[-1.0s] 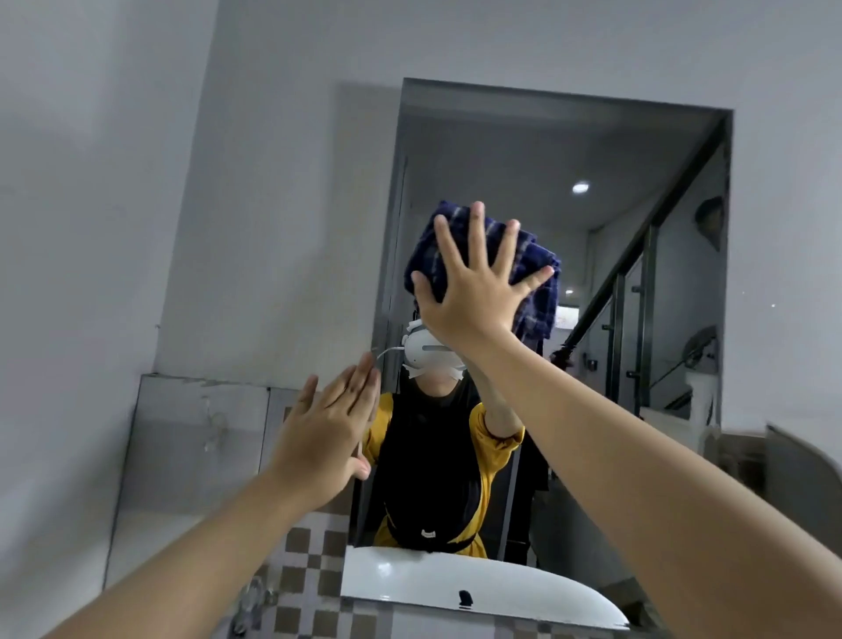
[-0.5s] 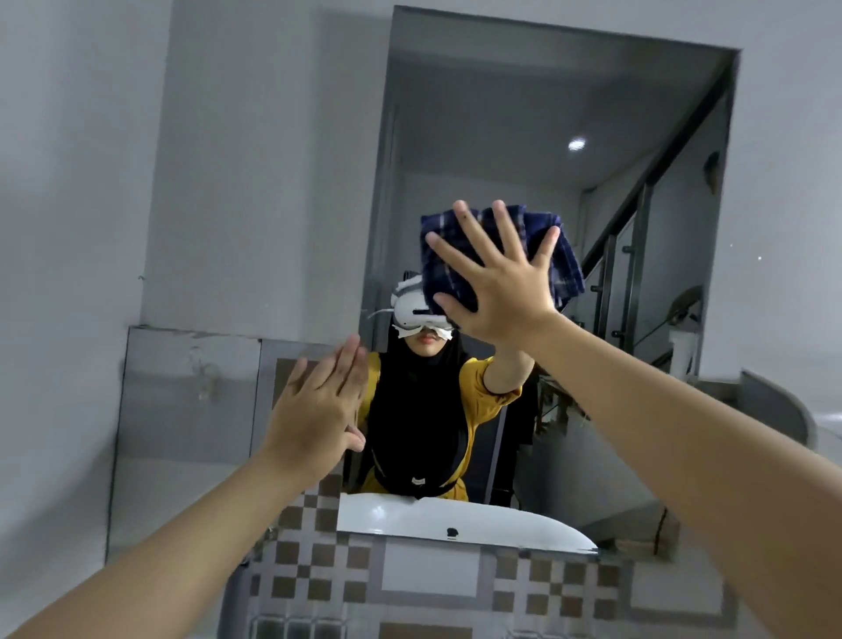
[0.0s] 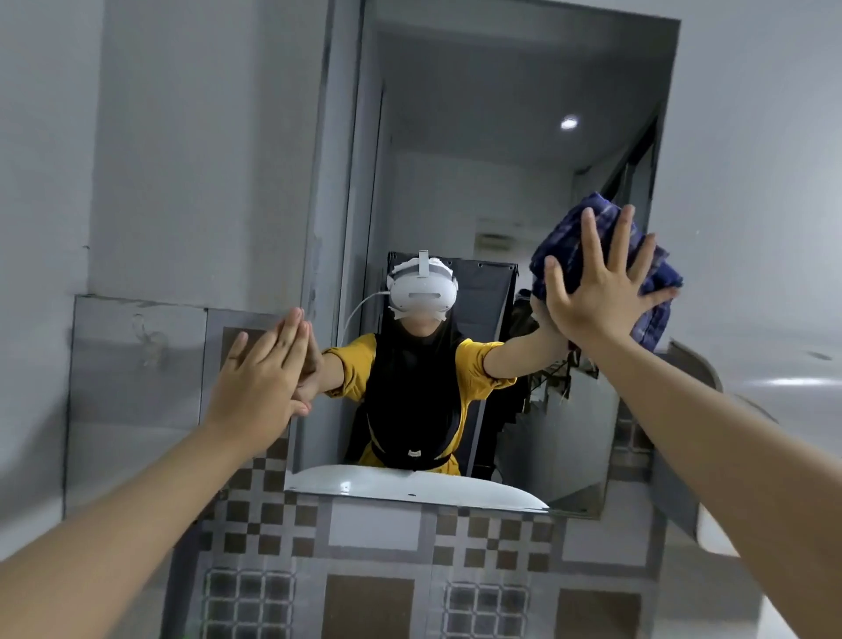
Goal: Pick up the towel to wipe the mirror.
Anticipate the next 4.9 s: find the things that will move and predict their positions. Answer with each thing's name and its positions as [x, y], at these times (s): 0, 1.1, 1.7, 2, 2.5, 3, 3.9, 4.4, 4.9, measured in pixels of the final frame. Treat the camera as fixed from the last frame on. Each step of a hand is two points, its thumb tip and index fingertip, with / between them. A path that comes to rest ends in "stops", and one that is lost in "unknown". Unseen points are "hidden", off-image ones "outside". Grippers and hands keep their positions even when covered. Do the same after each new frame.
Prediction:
blue plaid towel: [605, 270] [462, 323] [570, 368] [450, 360] [401, 399] [552, 451] [353, 467] [358, 482] [278, 599]
left hand: [300, 404]/[303, 325] [289, 463]/[294, 394] [295, 449]/[294, 391] [287, 468]/[288, 403] [284, 477]/[294, 425] [283, 479]/[292, 423] [251, 473]/[265, 414] [233, 466]/[250, 427] [255, 501]/[269, 469]
right hand: [550, 259]/[589, 211] [408, 359]/[406, 301] [519, 356]/[562, 313] [389, 366]/[415, 314] [350, 429]/[350, 376] [510, 437]/[555, 402] [301, 460]/[333, 421] [322, 518]/[304, 484] [283, 548]/[281, 509]

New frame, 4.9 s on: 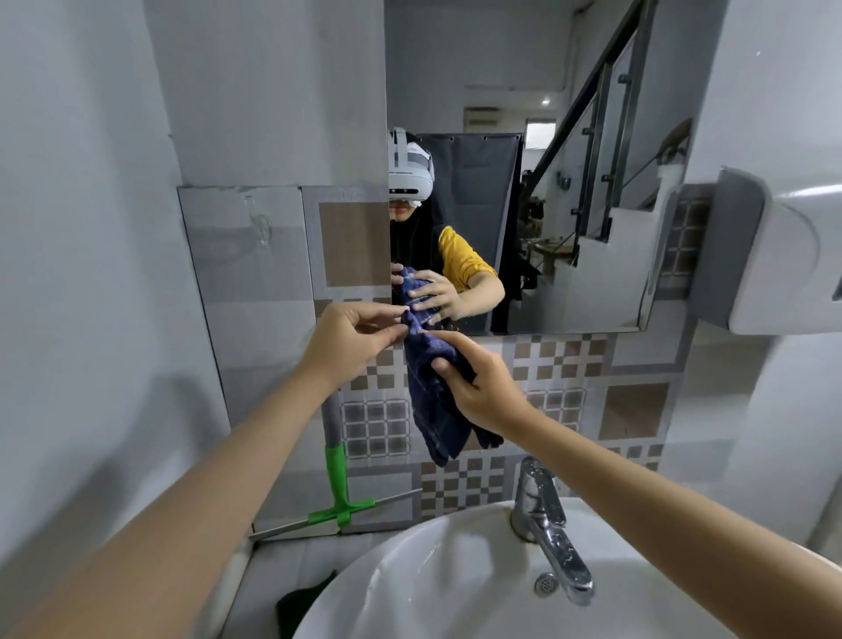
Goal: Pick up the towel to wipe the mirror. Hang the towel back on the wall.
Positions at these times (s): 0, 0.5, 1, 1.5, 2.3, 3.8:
blue plaid towel: [439, 389] [375, 399] [342, 391] [273, 279] [255, 264] [259, 272]
left hand: [404, 329]/[408, 306] [391, 319]/[388, 312] [337, 346]/[337, 316] [216, 223]/[238, 213] [228, 205]/[234, 187] [244, 215]/[249, 195]
right hand: [434, 357]/[424, 334] [398, 333]/[390, 333] [362, 328]/[349, 325] [300, 208]/[275, 204] [277, 197]/[256, 194] [259, 210]/[260, 203]

